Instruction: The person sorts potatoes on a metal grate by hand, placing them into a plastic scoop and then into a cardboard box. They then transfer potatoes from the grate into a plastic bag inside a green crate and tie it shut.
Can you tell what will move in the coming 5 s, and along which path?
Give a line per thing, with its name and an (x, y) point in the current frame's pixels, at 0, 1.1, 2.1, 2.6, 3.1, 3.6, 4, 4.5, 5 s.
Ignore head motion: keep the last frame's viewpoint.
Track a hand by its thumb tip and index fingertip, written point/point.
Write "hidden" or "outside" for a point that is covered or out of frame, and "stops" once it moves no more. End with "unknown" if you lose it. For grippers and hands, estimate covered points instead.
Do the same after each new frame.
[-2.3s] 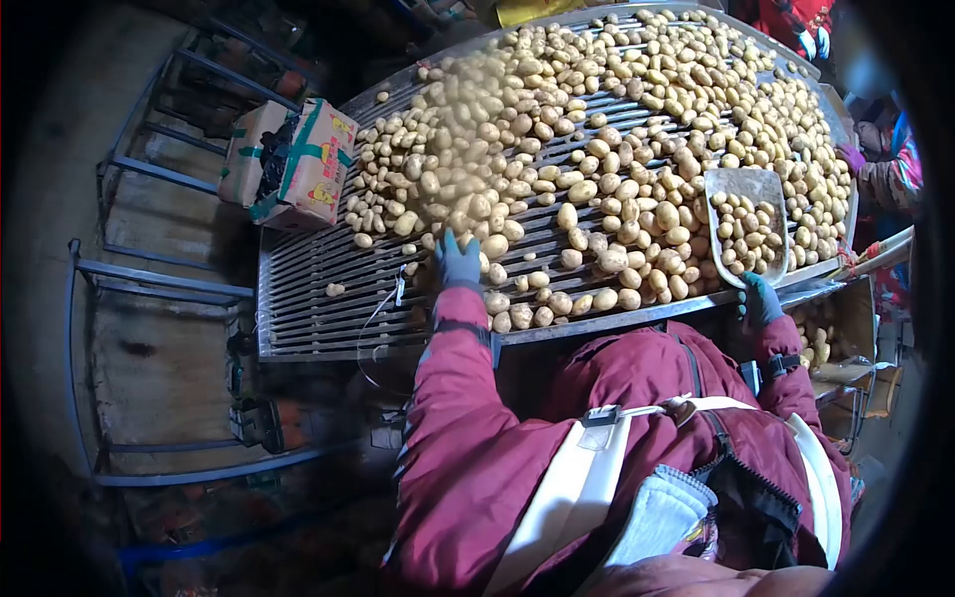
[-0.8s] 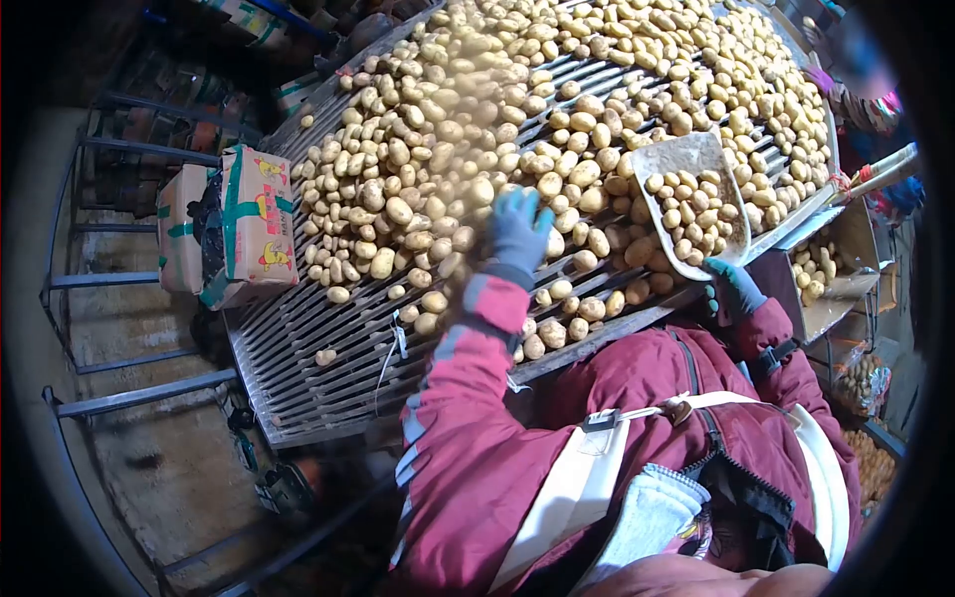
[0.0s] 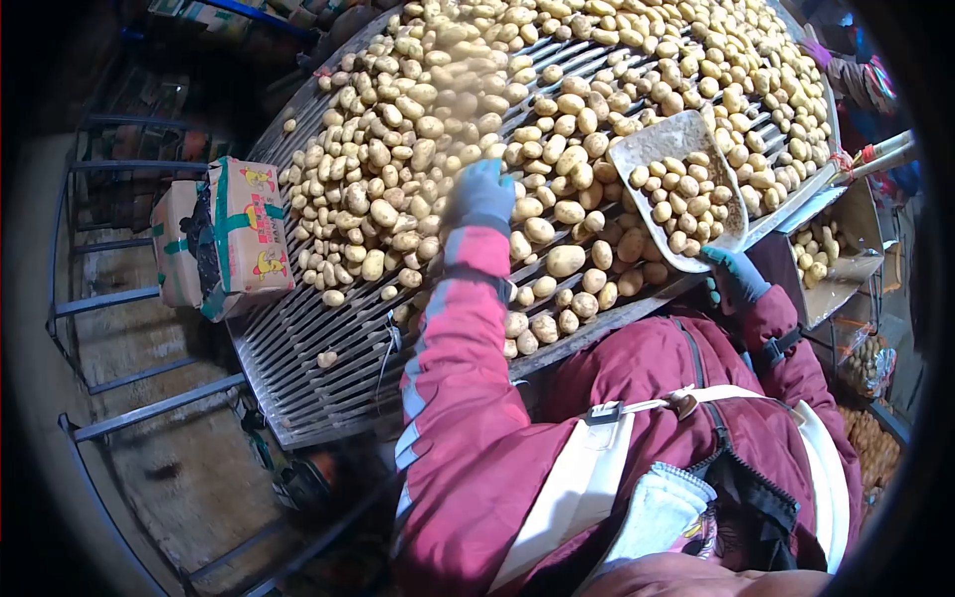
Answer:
left hand: (511, 177)/(500, 163) (516, 173)/(507, 173) (561, 123)/(546, 101) (547, 139)/(530, 129) (608, 131)/(592, 104) (547, 248)/(542, 246) (512, 203)/(506, 197) (528, 215)/(526, 200) (544, 185)/(541, 172)
right hand: (704, 250)/(706, 264) (704, 245)/(702, 253) (703, 243)/(705, 253) (707, 241)/(704, 243) (707, 242)/(702, 247) (706, 238)/(707, 247) stops

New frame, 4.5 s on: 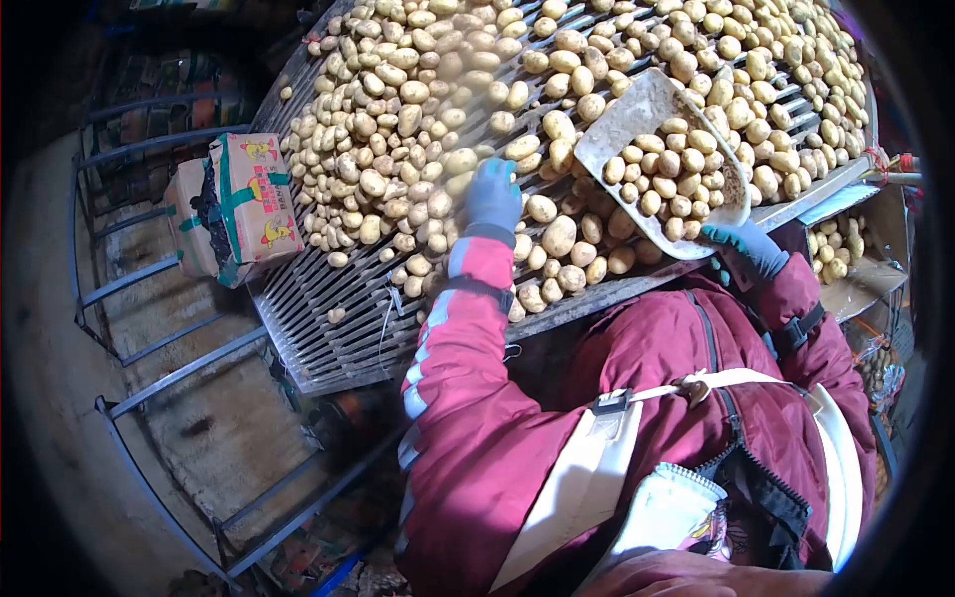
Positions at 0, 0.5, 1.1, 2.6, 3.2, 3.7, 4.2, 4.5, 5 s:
white plastic scoop: (664, 163) (663, 166) (665, 167) (615, 191) (611, 194) (630, 188) (631, 188) (633, 185) (649, 179)
left hand: (515, 183)/(513, 167) (523, 158)/(521, 142) (577, 159)/(561, 138) (447, 160)/(446, 150) (446, 145)/(434, 133) (444, 159)/(438, 151) (444, 145)/(430, 130) (458, 136)/(447, 124) (448, 116)/(420, 102)
right hand: (703, 229)/(705, 236) (708, 227)/(710, 232) (705, 229)/(707, 239) (652, 263)/(652, 261) (639, 262)/(635, 242) (661, 256)/(659, 253) (661, 256)/(659, 250) (667, 259)/(664, 225) (681, 252)/(673, 239)

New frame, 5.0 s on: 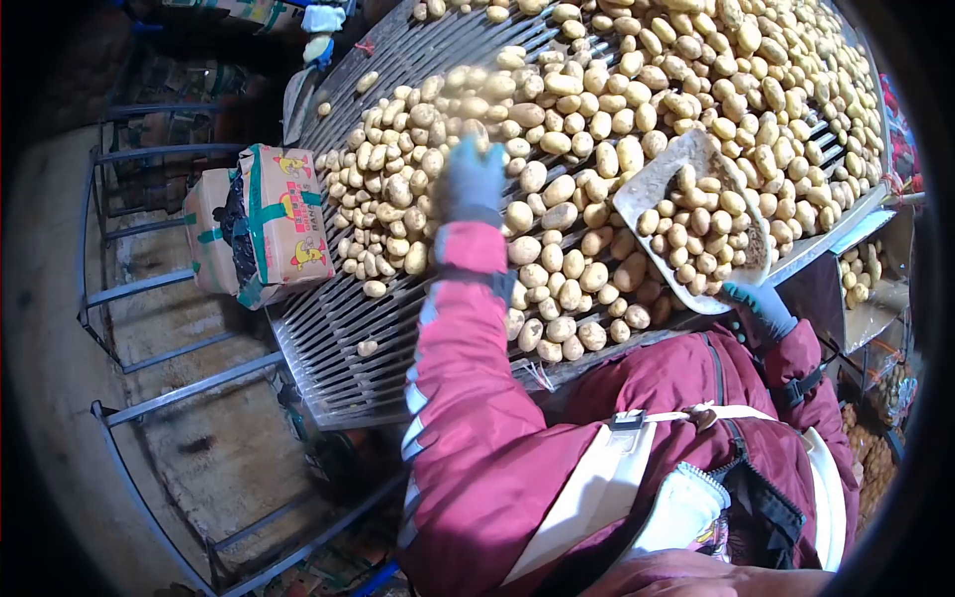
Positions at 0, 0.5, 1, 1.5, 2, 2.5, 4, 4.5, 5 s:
left hand: (503, 149)/(475, 133) (645, 92)/(614, 59) (496, 116)/(470, 104) (643, 68)/(610, 50) (578, 93)/(574, 89) (546, 109)/(544, 104) (509, 94)/(501, 93) (531, 100)/(525, 91) (500, 132)/(501, 123)
right hand: (724, 290)/(715, 278) (732, 272)/(721, 259) (738, 273)/(725, 253) (741, 272)/(731, 260) (741, 268)/(734, 268) (745, 265)/(739, 271) (745, 263)/(738, 268) (746, 266)/(739, 267) (745, 271)/(731, 266)

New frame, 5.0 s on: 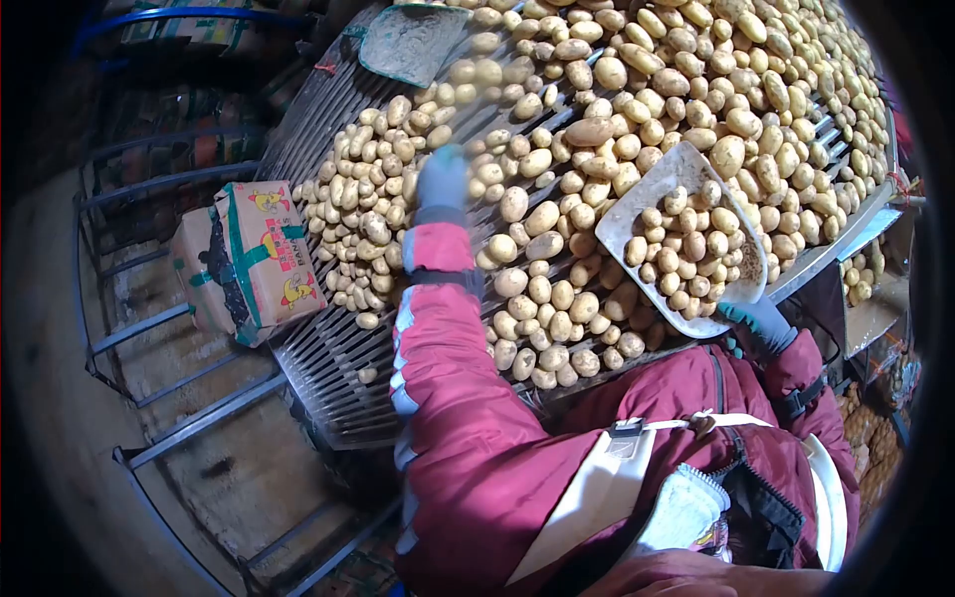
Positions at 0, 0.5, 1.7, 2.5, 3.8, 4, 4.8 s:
left hand: (459, 159)/(459, 146) (470, 184)/(472, 182) (644, 237)/(628, 201) (461, 220)/(445, 215) (441, 231)/(412, 220) (516, 270)/(498, 253) (427, 269)/(416, 259)

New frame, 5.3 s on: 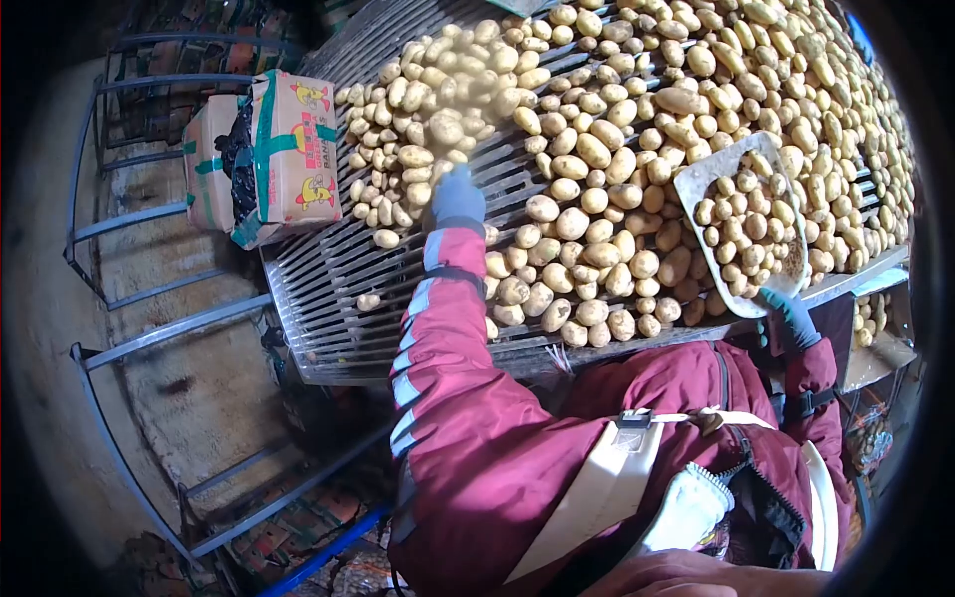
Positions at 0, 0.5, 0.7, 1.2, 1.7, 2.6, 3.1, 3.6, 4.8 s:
white plastic scoop: (743, 222) (741, 222) (742, 222) (741, 222) (754, 226) (733, 225) (738, 221) (674, 227) (654, 226)
small yellow potato: hidden (455, 169) (458, 155) (472, 156) hidden hidden hidden hidden hidden
left hand: (472, 188)/(462, 170) (461, 169)/(459, 162) (455, 156)/(452, 152) (479, 155)/(469, 147) (755, 229)/(761, 181) (452, 192)/(430, 175) (405, 197)/(390, 188) (439, 213)/(432, 201) (559, 65)/(532, 42)
right hand: (766, 286)/(760, 297) (765, 288)/(758, 300) (762, 292)/(757, 297) (761, 283)/(753, 294) (766, 298)/(764, 310) (739, 290)/(735, 306) (744, 289)/(736, 295) (689, 295)/(691, 302) (670, 299)/(669, 271)

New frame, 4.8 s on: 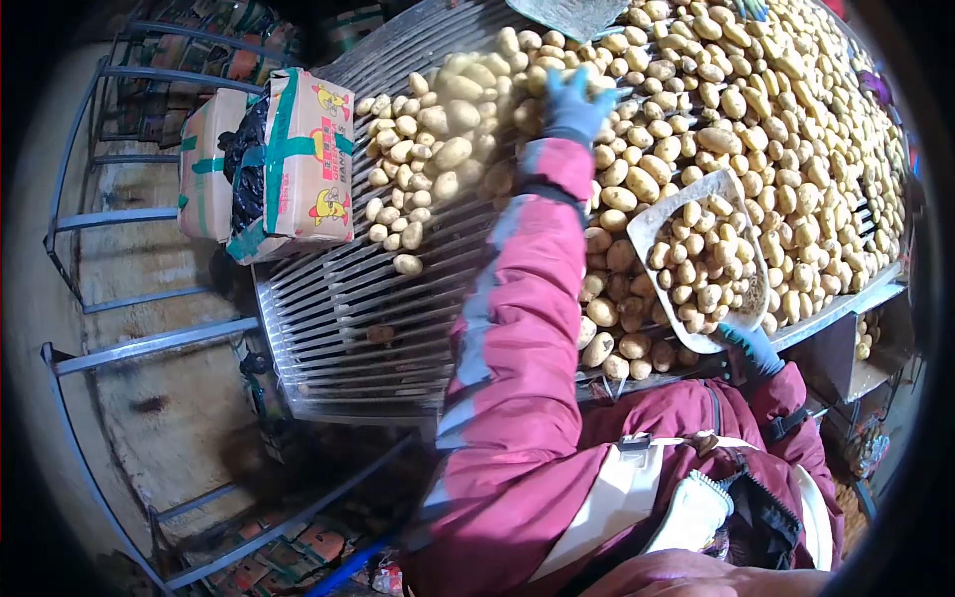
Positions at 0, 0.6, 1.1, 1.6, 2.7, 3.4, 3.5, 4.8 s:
left hand: (620, 97)/(590, 71) (560, 181)/(546, 160) (586, 112)/(559, 93) (587, 166)/(583, 159) (553, 148)/(543, 143) (638, 137)/(632, 127) (639, 140)/(632, 129) (726, 171)/(726, 152)
right hand: (718, 327)/(711, 301) (729, 333)/(720, 306) (732, 328)/(721, 302) (733, 329)/(722, 300) (739, 326)/(723, 304) (735, 328)/(725, 322) (738, 333)/(731, 332) (738, 330)/(726, 301)

